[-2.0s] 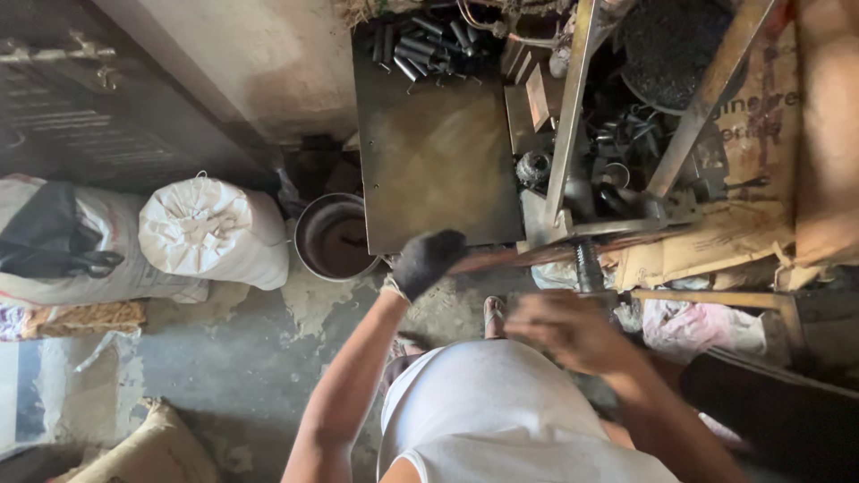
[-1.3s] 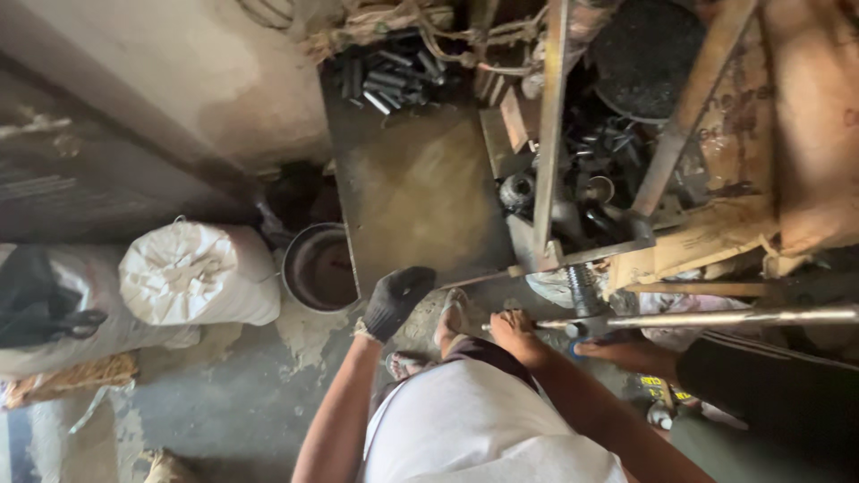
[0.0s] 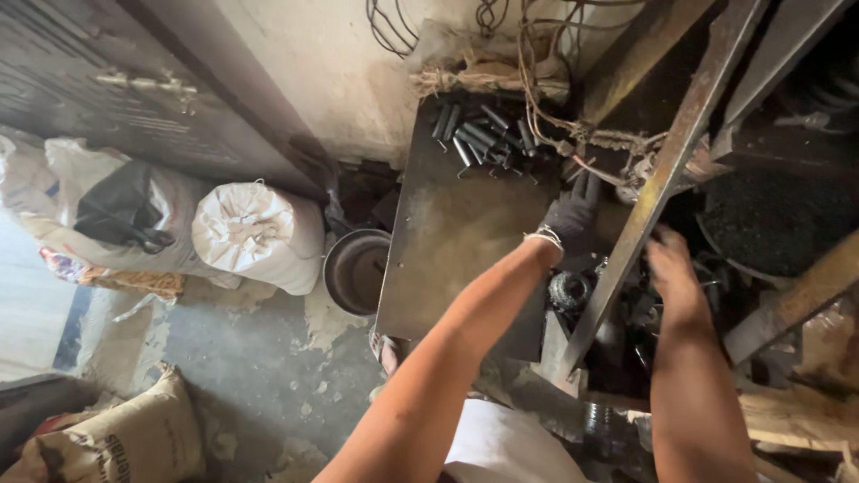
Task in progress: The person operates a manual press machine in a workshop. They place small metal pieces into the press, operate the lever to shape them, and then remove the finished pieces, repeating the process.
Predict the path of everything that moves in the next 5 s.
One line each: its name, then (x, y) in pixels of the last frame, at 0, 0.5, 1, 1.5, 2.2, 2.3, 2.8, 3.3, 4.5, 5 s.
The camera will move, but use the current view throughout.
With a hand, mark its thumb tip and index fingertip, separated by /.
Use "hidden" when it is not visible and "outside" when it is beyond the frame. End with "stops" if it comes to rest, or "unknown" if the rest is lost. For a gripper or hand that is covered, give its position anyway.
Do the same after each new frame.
rectangular steel mould block: (604, 221) (524, 241) (475, 257) (474, 256) (495, 259) (495, 259) (495, 259) (479, 273) (514, 314) (483, 274)
mould end piece with long pins: (532, 201) (495, 217) (454, 234) (455, 232) (482, 234) (482, 234) (482, 234) (450, 253) hidden (456, 251)
small steel mould end plate: hidden (541, 266) (495, 285) (496, 322) (539, 298) (562, 262) (583, 245) (604, 229) stops
left hand: (603, 239)/(593, 165) (541, 263)/(537, 189) (467, 251)/(448, 212) (465, 248)/(447, 215) (532, 309)/(542, 286) (558, 284)/(570, 260) (593, 233)/(597, 224) (460, 257)/(464, 231) (495, 334)/(530, 298) (442, 272)/(475, 229)
right hand: (641, 233)/(636, 221) (667, 270)/(673, 253) (465, 292)/(515, 265) (474, 321)/(516, 299) (633, 369)/(651, 362) (631, 357)/(650, 352) (631, 358)/(640, 355) (553, 342)/(558, 335) (522, 301)/(503, 292) (460, 292)/(494, 261)

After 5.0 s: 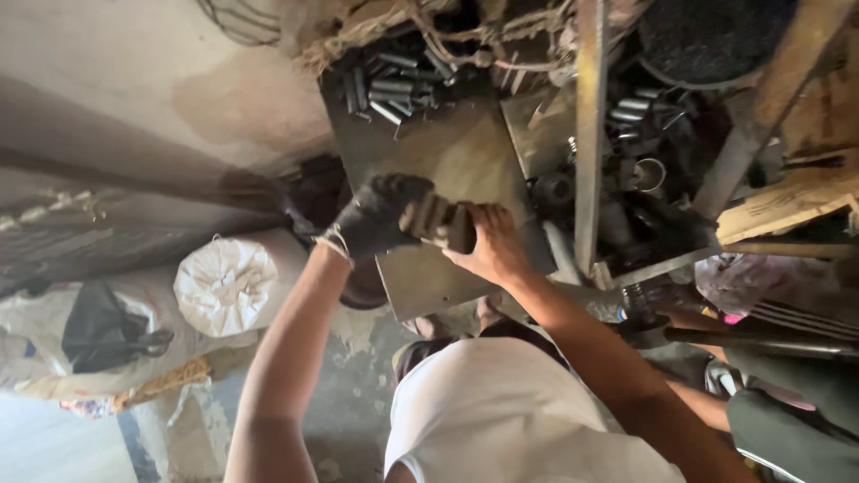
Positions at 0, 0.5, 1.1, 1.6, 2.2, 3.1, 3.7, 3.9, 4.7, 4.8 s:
rectangular steel mould block: (456, 228) (421, 229) (472, 257) (465, 247) (478, 255) (497, 246) (492, 245) (491, 246) (498, 244) (501, 245)
mould end piece with long pins: (423, 217) (398, 187) (400, 187) (392, 175) stops
left hand: (421, 243)/(429, 187) (408, 177)/(401, 183) (397, 141)/(387, 155) (468, 229)/(468, 220) (488, 231)/(485, 225) (511, 219)/(488, 224) stops
right hand: (448, 251)/(464, 206) (429, 249)/(442, 203) (499, 255)/(461, 233) (488, 261)/(492, 258) (490, 259)/(485, 259) (489, 255)/(484, 252) (490, 255)/(487, 257) (488, 259)/(492, 260) stops

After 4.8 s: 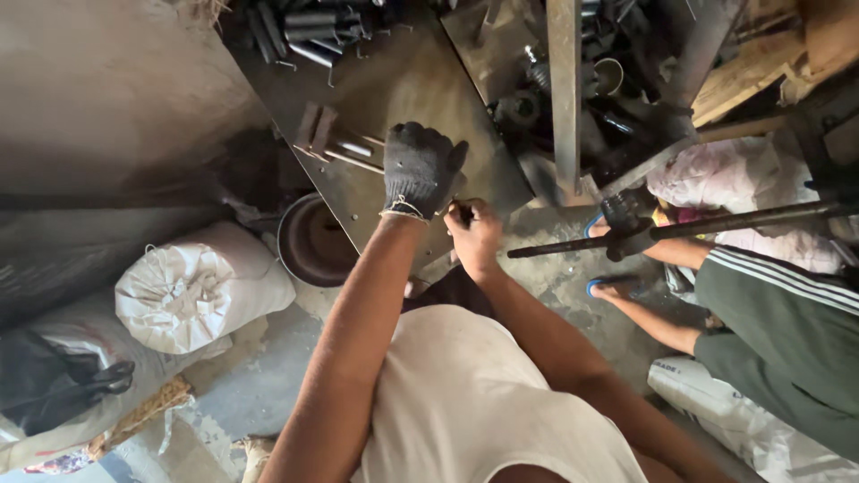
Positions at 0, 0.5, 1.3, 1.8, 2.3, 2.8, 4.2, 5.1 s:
rectangular steel mould block: (454, 181) (451, 179) (457, 181) (457, 182) (456, 186) (456, 187) (404, 207) (404, 207)
black moulded plastic tube: (456, 205) (443, 210) (456, 208) (455, 211) (457, 216) (462, 215) (426, 261) (387, 214)
left hand: (463, 152)/(441, 160) (466, 154)/(440, 163) (462, 145)/(439, 159) (465, 148)/(440, 163) (465, 154)/(440, 166) (469, 153)/(445, 163) (427, 282)/(408, 257) (383, 251)/(354, 230)
right hand: (449, 204)/(454, 206) (453, 199)/(451, 206) (445, 205)/(456, 207) (446, 209)/(456, 210) (454, 215)/(463, 216) (470, 229)/(478, 237) (460, 248)/(450, 230) (410, 214)/(409, 195)

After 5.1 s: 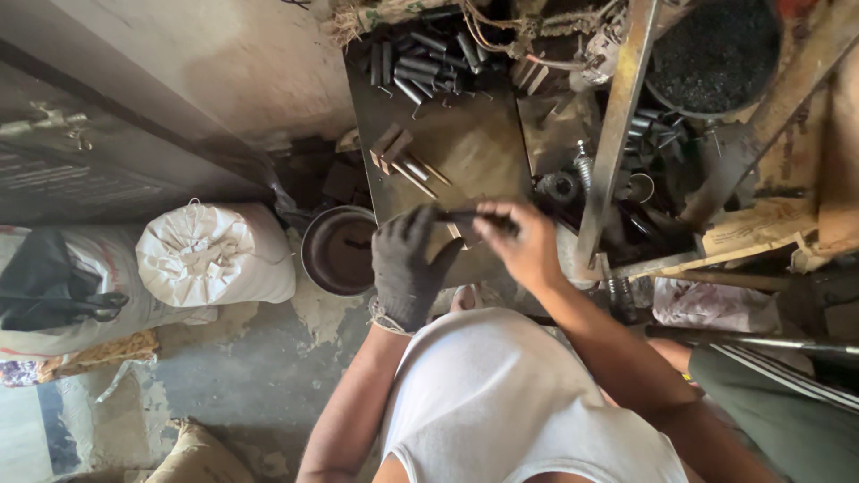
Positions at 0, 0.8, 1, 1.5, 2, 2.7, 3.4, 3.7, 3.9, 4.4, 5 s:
rectangular steel mould block: (466, 228) (466, 228) (466, 228) (470, 223) (486, 230) (440, 187) (455, 198) (455, 198) (455, 198) (456, 191) (460, 207)
mould end piece with long pins: (396, 152) (396, 152) (396, 152) (396, 152) (407, 154) (410, 170) (432, 182) (432, 182) (432, 182) (431, 169) (435, 186)
small steel mould end plate: (553, 113) (553, 113) (553, 113) (553, 113) (553, 113) (553, 113) (557, 112) (546, 122) (519, 187) (470, 225) (475, 228)
black moulded plastic tube: (464, 217) (426, 80) hidden hidden hidden hidden hidden hidden hidden hidden hidden
left hand: (452, 245)/(437, 218) (427, 270)/(421, 248) (428, 275)/(424, 254) (404, 233)/(397, 214) (411, 139)/(404, 134) (425, 160)/(424, 161) (570, 133)/(558, 103) (563, 129)/(563, 105) (535, 203)/(538, 165) (439, 178)/(432, 166) (451, 204)/(424, 162)
right hand: (480, 226)/(485, 210) (442, 86)/(444, 76) (447, 181)/(442, 150) (460, 251)/(474, 189) (479, 253)/(506, 213) (431, 210)/(457, 171) (684, 309)/(686, 300) (652, 308)/(651, 295) (583, 290)/(582, 258) (489, 215)/(481, 217) (527, 239)/(515, 219)

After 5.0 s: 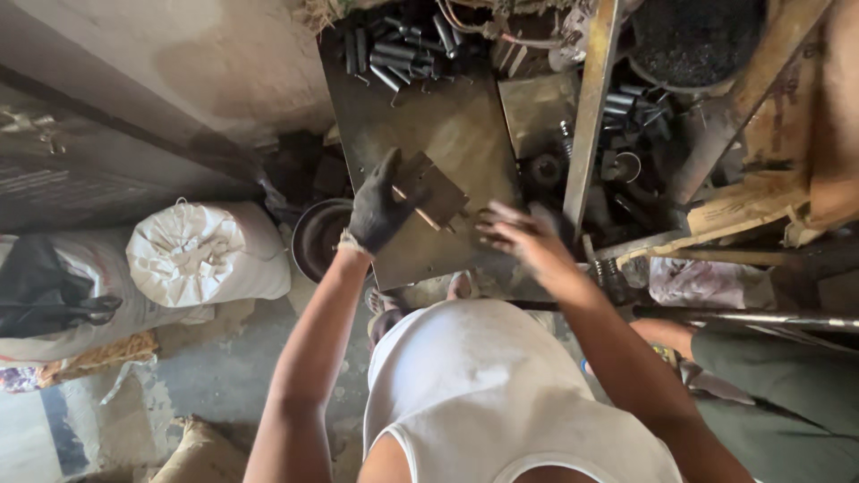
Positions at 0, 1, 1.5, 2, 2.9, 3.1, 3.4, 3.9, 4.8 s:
screw clamp with long steel handle bar: (624, 313) (624, 313) (624, 313) (624, 313) (604, 313) (580, 314) (598, 303) (598, 306) (575, 310)
rectangular steel mould block: (436, 196) (531, 119) (559, 92) (561, 93) (561, 102) stops
mould end piece with long pins: (411, 176) (507, 95) (544, 61) (550, 60) hidden hidden hidden hidden hidden
small press control lever: (779, 170) (779, 170) (779, 170) (779, 170) hidden hidden hidden hidden (800, 179)
left hand: (425, 193)/(396, 151) (553, 139)/(496, 91) (559, 130)/(533, 37) (564, 117)/(537, 69) (445, 244)/(441, 218) (463, 269)/(455, 246) (511, 362)/(491, 343) (509, 367)/(486, 360) (522, 383)/(501, 380)
right hand: (505, 225)/(493, 206) (618, 211)/(628, 208) (620, 203)/(628, 199) (624, 213)/(628, 218) (721, 310)/(738, 294) (585, 315)/(587, 298) (579, 350)/(563, 335) (766, 240)/(742, 248) (767, 170)/(772, 149)

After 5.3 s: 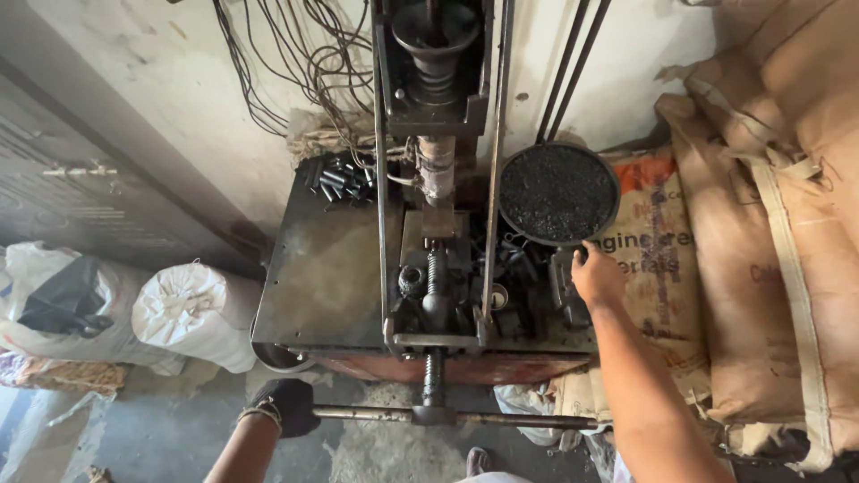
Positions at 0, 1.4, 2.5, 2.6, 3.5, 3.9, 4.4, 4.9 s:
screw clamp with long steel handle bar: (432, 415) (440, 409) (441, 404) (439, 405) (438, 391) (448, 388) (451, 383) (440, 381)
small press control lever: (581, 255) (590, 252) (592, 252) (594, 250) (612, 294) (618, 294) (625, 293) hidden
left hand: (315, 419)/(302, 409) (319, 410)/(306, 405) (322, 404)/(310, 401) (322, 404)/(310, 400) (319, 386)/(311, 385) (322, 384)/(303, 383) (320, 379)/(307, 378) (336, 384)/(334, 374)
right hand: (577, 249)/(585, 241) (584, 242)/(589, 233) (588, 241)/(589, 234) (591, 240)/(591, 232) (617, 291)/(610, 284) (627, 297)/(621, 299) (616, 348)/(618, 351) (681, 386)/(640, 386)

